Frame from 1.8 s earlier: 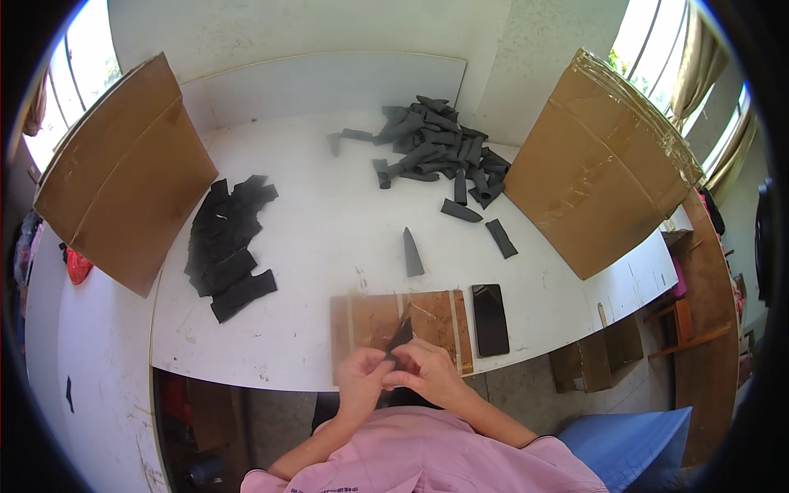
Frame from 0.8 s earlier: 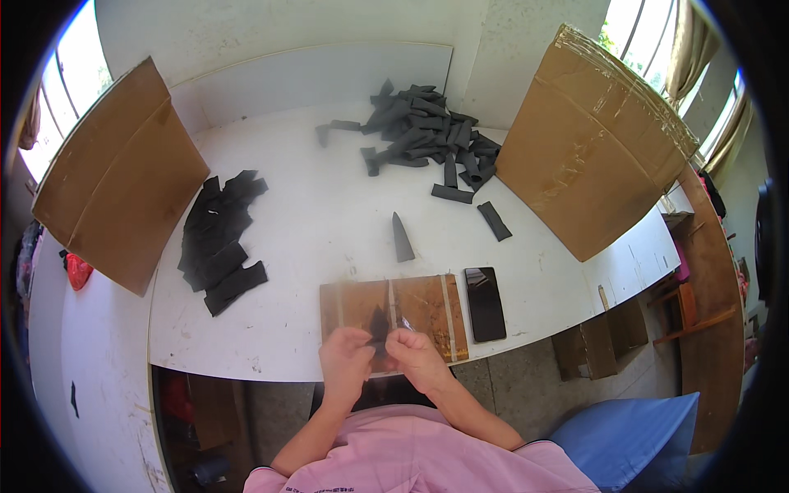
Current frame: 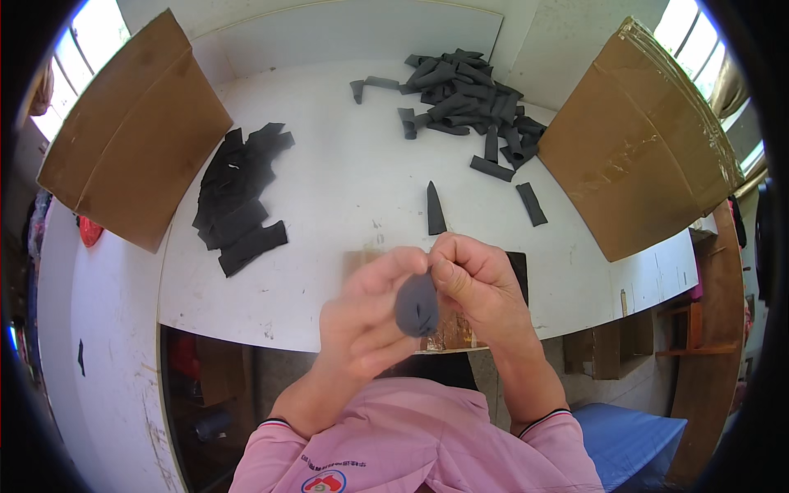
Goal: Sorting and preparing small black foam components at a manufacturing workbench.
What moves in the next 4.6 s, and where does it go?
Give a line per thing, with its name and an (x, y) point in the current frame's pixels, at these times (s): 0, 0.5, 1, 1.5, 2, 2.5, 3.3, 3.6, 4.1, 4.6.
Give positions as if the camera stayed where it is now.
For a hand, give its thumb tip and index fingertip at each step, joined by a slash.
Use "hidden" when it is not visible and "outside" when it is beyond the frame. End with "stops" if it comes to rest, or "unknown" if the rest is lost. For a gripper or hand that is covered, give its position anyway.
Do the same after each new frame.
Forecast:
black fabric sleeve: (417, 304) (427, 296) (430, 285) (416, 277) (422, 281) (403, 284) (475, 143) stops
pile of flat black fabric pieces: (238, 182) (238, 182) (238, 182) (238, 182) (238, 182) (238, 182) (238, 182) (233, 187) (274, 209) (277, 206)
small stack of black fabric pieces: (253, 248) (253, 248) (253, 248) (253, 248) (253, 248) (253, 248) (251, 248) (241, 245) (305, 239) (315, 244)
left hand: (395, 293)/(411, 270) (415, 280)/(415, 261) (413, 277)/(415, 262) (437, 287)/(433, 276) (441, 290)/(438, 282) (390, 268)/(397, 268) (270, 241)/(250, 221) (250, 234)/(246, 228) (315, 246)/(314, 239) (325, 259)/(323, 250)
right hand: (431, 262)/(433, 277) (419, 263)/(426, 278) (431, 278)/(436, 278) (419, 291)/(425, 282) (417, 297)/(417, 291) (407, 298)/(425, 295) (454, 232)/(448, 237) (434, 261)/(438, 263) stops

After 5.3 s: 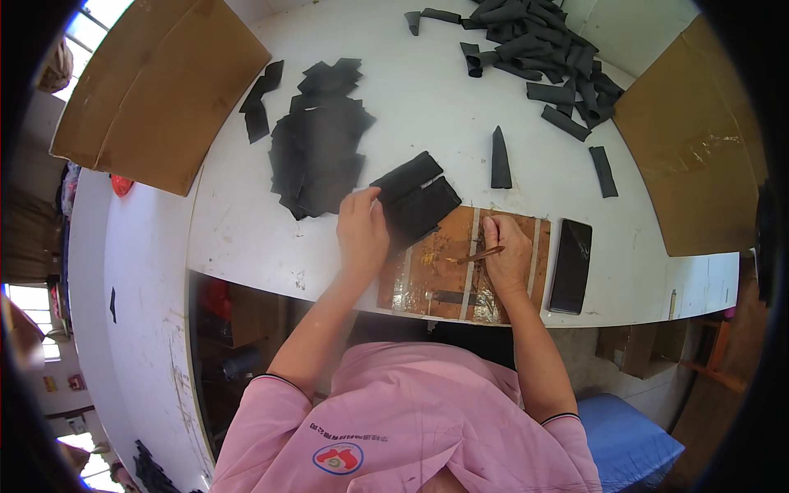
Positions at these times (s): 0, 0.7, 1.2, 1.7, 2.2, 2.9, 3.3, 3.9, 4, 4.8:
small stack of black fabric pieces: (412, 197) (409, 219) stops
black fabric sleeve: hidden (405, 248) (456, 323) (448, 335) (443, 339) (439, 295) (455, 275) (456, 276) (447, 284) (445, 345)
left hand: (386, 206)/(378, 189) (414, 273)/(406, 255) (429, 302)/(439, 281) (427, 329)/(437, 319) (428, 328)/(435, 323) (428, 309)/(426, 307) (430, 293)/(429, 290) (428, 292)/(436, 271) (432, 307)/(442, 279) (429, 355)/(453, 298)
right hand: (490, 220)/(492, 225) (469, 286)/(476, 280) (463, 313)/(462, 307) (451, 329)/(451, 329) (448, 338)/(457, 336) (455, 305)/(469, 287) (443, 302)/(447, 291) (457, 293)/(452, 302) (459, 295)/(455, 304) (454, 317)/(453, 322)

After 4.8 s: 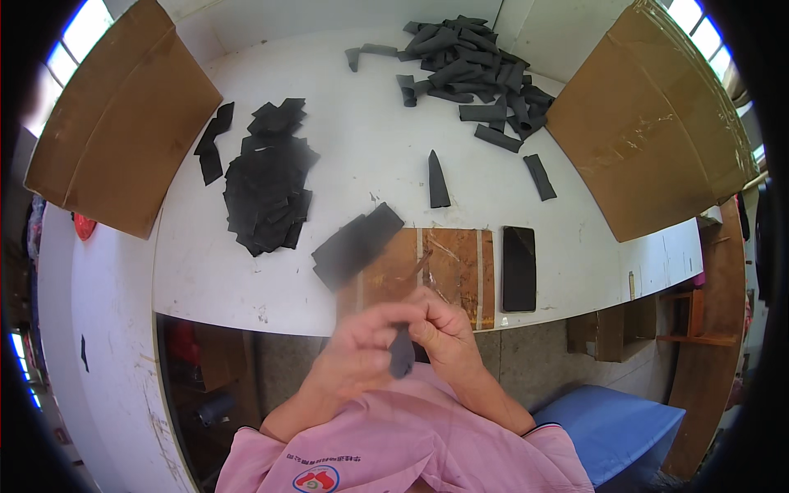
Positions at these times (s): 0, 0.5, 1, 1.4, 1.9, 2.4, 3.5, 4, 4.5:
small stack of black fabric pieces: (356, 245) (356, 245) (356, 245) (356, 245) (356, 245) (356, 245) (366, 235) (355, 240) (340, 249)
black fabric sleeve: (402, 350) (419, 304) (417, 264) (404, 262) (430, 263) (437, 263) (530, 112) (493, 122) (493, 122)
left hand: (387, 359)/(402, 305) (410, 285)/(416, 266) (403, 258)/(407, 230) (397, 266)/(400, 256) (444, 273)/(439, 262) (441, 272)/(446, 255) (356, 238)/(351, 220) (360, 254)/(356, 249) (358, 298)/(360, 302)
right hand: (407, 324)/(407, 329) (436, 277)/(443, 278) (423, 243)/(420, 257) (416, 271)/(429, 256) (419, 278)/(421, 267) (417, 278)/(417, 267) (479, 167)/(462, 206) (428, 303)/(419, 322) (388, 276)/(370, 275)

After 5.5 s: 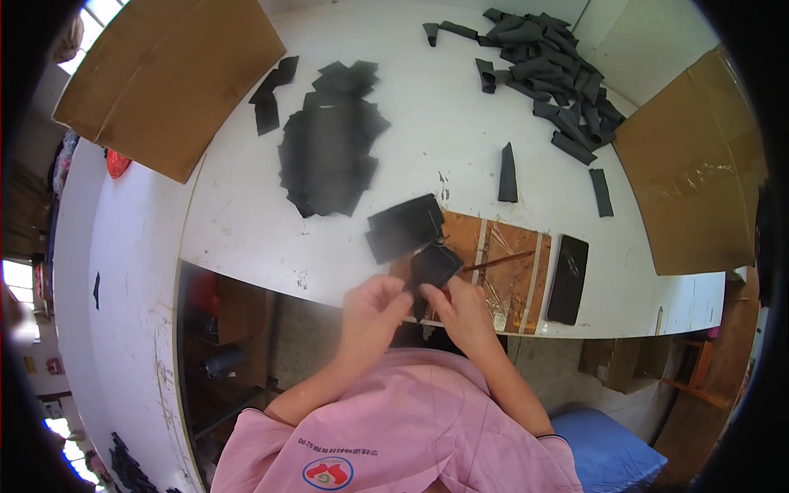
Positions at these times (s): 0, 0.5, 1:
black fabric sleeve: (432, 271) (422, 266) (449, 272)
left hand: (410, 297)/(410, 295) (422, 291)/(420, 284) (426, 290)/(426, 272)
right hand: (434, 290)/(439, 286) (443, 294)/(442, 286) (448, 300)/(442, 302)

